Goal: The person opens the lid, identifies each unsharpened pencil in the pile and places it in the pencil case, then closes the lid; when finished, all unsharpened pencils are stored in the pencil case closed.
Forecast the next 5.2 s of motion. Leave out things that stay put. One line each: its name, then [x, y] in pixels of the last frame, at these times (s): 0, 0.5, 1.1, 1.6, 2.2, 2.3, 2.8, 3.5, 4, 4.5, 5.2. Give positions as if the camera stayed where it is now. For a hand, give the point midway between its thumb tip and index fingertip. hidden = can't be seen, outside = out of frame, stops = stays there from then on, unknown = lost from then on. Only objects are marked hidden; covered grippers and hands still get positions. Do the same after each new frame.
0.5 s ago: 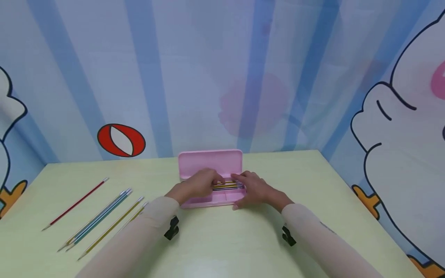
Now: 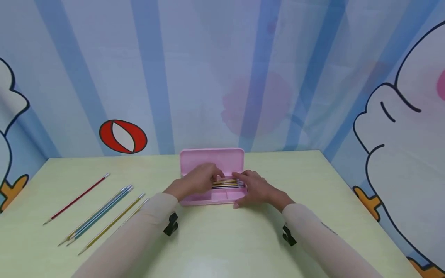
pink pencil case: [212, 177] [212, 177] [212, 177] [213, 177] [213, 180] [213, 180] [216, 183] [217, 187] [215, 189] stops
left hand: [217, 176] [211, 166] [201, 153] [201, 158] [202, 167] [202, 169] [203, 174] [203, 182] [208, 191] unknown
right hand: [231, 184] [231, 184] [231, 184] [231, 184] [232, 185] [231, 185] [245, 173] [228, 177] [225, 188] [222, 197] unknown

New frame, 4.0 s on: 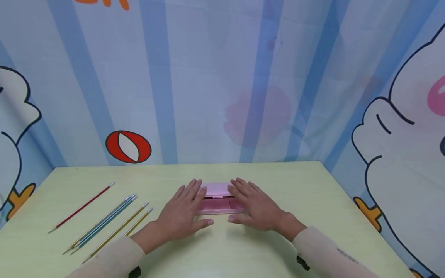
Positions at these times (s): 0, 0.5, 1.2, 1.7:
right hand: [227, 196] [225, 205] unknown

